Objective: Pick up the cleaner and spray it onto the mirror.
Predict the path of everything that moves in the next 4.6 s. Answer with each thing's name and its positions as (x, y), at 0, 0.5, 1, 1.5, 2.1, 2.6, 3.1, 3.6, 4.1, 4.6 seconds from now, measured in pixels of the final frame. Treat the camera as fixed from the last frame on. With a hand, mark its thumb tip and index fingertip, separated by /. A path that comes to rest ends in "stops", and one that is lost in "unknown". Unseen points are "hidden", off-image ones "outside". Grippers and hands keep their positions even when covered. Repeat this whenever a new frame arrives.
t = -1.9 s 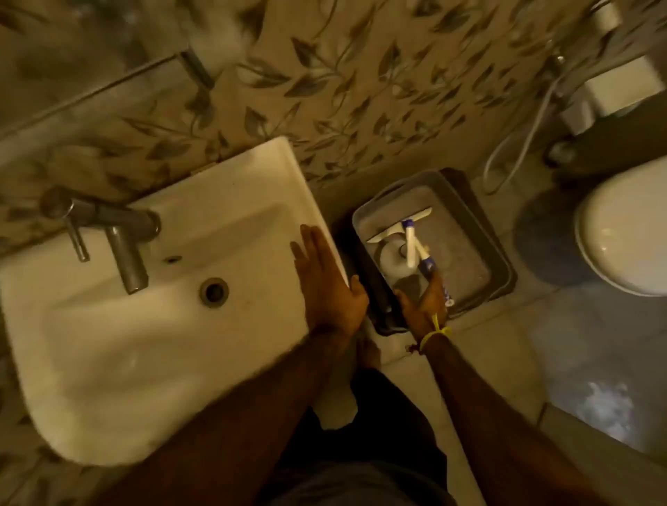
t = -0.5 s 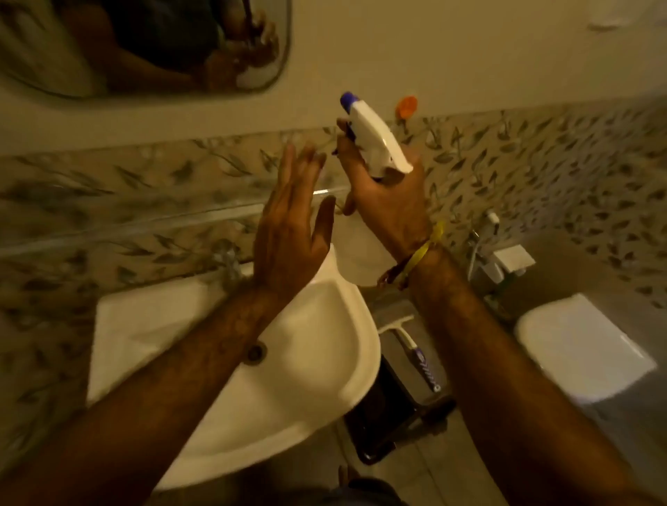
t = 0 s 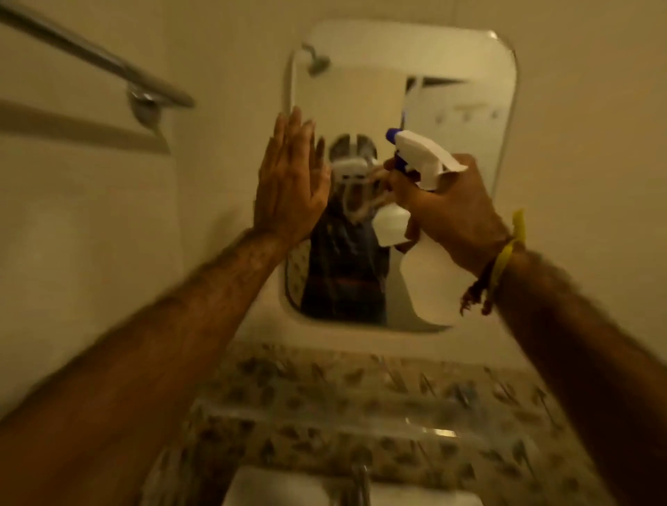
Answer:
white spray bottle with blue nozzle: (438, 240) (427, 142) (446, 157) (481, 162) (461, 194) (389, 226) (497, 221) (471, 251) (383, 278) (392, 334)
left hand: (326, 165)/(308, 122) (317, 117)/(288, 76) (323, 119)/(287, 74) (340, 157)/(292, 95) (326, 186)/(285, 119) (322, 186)/(280, 122) (330, 187)/(281, 131) (317, 193)/(283, 145) (304, 204)/(281, 163) (301, 233)/(281, 199)
right hand: (394, 170)/(397, 153) (368, 52)/(389, 46) (395, 63)/(415, 69) (462, 58)/(469, 69) (429, 104)/(442, 101) (332, 151)/(348, 142) (467, 131)/(478, 130) (435, 163)/(445, 160) (338, 210)/(347, 197) (335, 276)/(347, 274)

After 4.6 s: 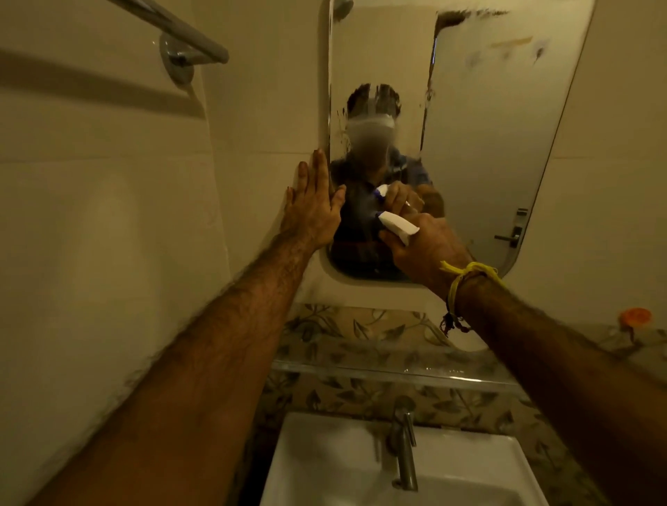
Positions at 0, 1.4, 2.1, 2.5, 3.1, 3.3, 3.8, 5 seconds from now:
white spray bottle with blue nozzle: (443, 287) (483, 139) (557, 189) (478, 203) (536, 225) (550, 239) (481, 270) (502, 335)
left hand: (341, 189)/(318, 154) (353, 112)/(322, 65) (371, 118)/(334, 56) (374, 122)/(335, 64) (388, 159)/(340, 90) (388, 164)/(339, 92) (375, 213)/(332, 145) (355, 199)/(317, 159)
right hand: (382, 231)/(392, 229) (427, 61)/(442, 55) (555, 76)/(559, 82) (450, 119)/(460, 118) (520, 134)/(533, 133) (546, 150)/(551, 155) (431, 199)/(438, 189) (479, 263)/(488, 272)

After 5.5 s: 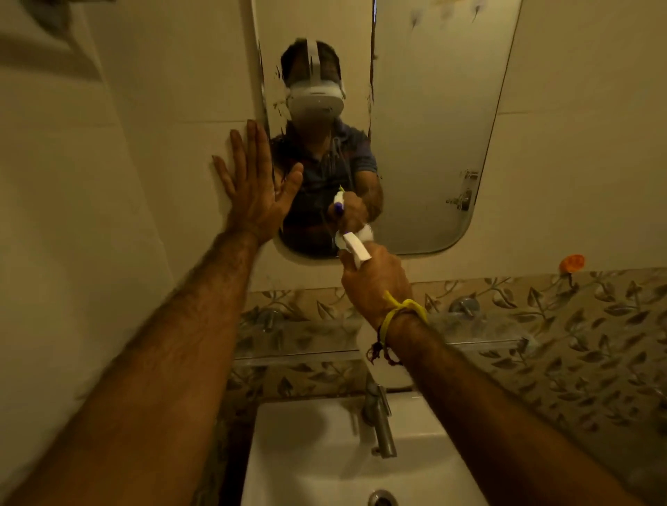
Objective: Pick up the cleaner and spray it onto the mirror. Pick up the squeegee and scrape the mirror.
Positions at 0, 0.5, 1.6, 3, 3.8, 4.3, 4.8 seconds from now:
white spray bottle with blue nozzle: (377, 318) (405, 315) (448, 217) outside outside outside outside
left hand: (300, 172)/(258, 129) (303, 174)/(261, 133) (279, 161)/(244, 125) (535, 482)/(505, 443) outside/(509, 452) outside/(510, 457) outside/(531, 467)
right hand: (343, 250)/(349, 257) (364, 246)/(371, 255) (403, 116)/(418, 113) outside outside outside outside

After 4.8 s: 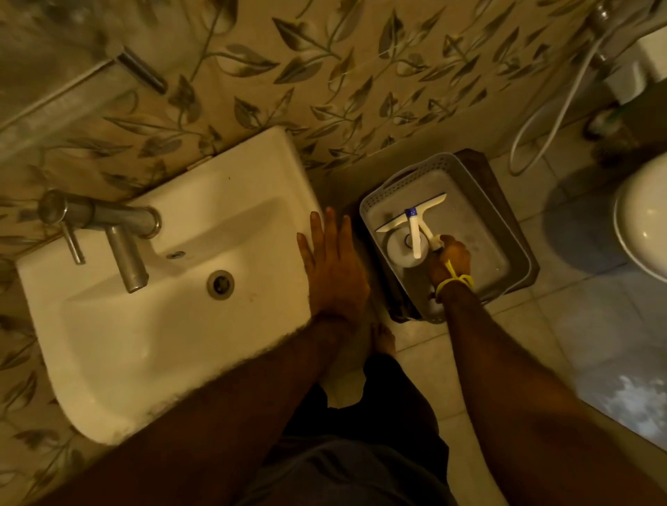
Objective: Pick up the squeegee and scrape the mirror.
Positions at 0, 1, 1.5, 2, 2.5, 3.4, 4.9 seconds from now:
white squeegee with blue patterned handle: (424, 228) (463, 209) (422, 180) hidden hidden hidden hidden
left hand: (351, 263)/(340, 216) (362, 259)/(349, 228) (277, 308)/(253, 251) unknown
right hand: (427, 250)/(435, 243) (461, 225)/(468, 227) (376, 271)/(377, 263) unknown

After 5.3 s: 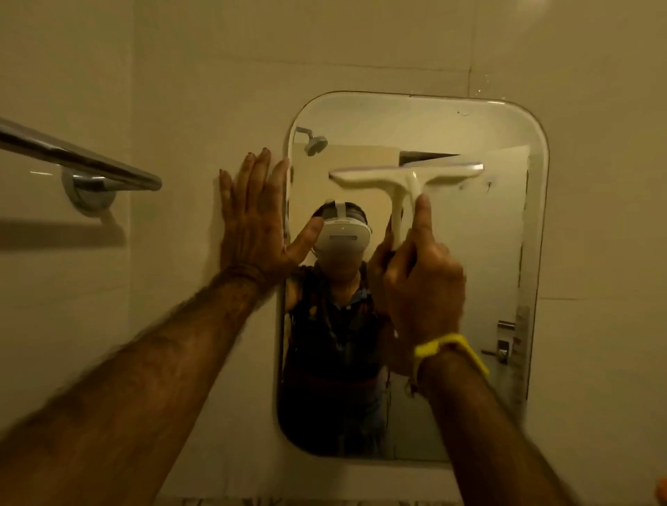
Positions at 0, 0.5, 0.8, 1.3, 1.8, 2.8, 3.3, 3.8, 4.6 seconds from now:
white squeegee with blue patterned handle: (415, 190) (444, 168) (471, 203) (499, 206) (500, 187) (363, 199) (361, 247) (376, 262) (457, 271)
left hand: (315, 216)/(278, 160) (329, 231)/(304, 165) (328, 230)/(304, 164) (328, 229)/(304, 164) (327, 230)/(305, 166) (295, 234)/(261, 181) (268, 229)/(257, 190) (273, 260)/(257, 217) (293, 270)/(270, 222)
right hand: (400, 232)/(430, 187) (429, 198)/(463, 153) (455, 236)/(493, 199) (489, 232)/(523, 197) (487, 211)/(519, 178) (346, 244)/(370, 198) (342, 305)/(365, 263) (367, 304)/(393, 269) (443, 306)/(479, 269)

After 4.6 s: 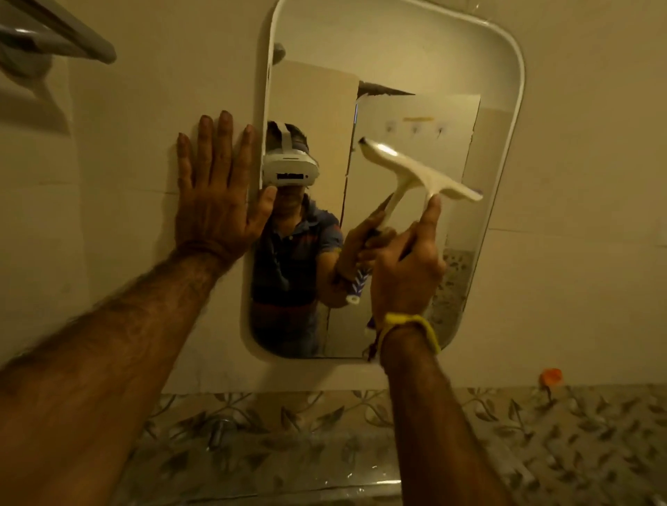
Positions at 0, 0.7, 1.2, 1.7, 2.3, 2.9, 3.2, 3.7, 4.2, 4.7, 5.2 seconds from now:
white squeegee with blue patterned handle: (431, 192) (468, 193) (400, 220) (363, 172) (344, 118) (371, 235) (437, 186) (439, 253) (404, 243) (369, 201) (319, 195)
left hand: (270, 182)/(246, 126) (271, 183)/(248, 127) (259, 179)/(245, 128) (244, 195)/(217, 136) (246, 196)/(219, 139) (270, 202)/(237, 148) (283, 216)/(256, 154) (285, 223)/(264, 161) (281, 219)/(261, 161) (262, 203)/(234, 148) (248, 221)/(229, 172)
right hand: (415, 223)/(451, 191) (445, 216)/(481, 195) (384, 255)/(418, 226) (351, 221)/(371, 181) (341, 171)/(357, 129) (356, 285)/(378, 246) (421, 226)/(454, 192) (419, 284)/(455, 261) (381, 274)/(421, 246) (356, 250)/(381, 209) (324, 245)/(332, 204)

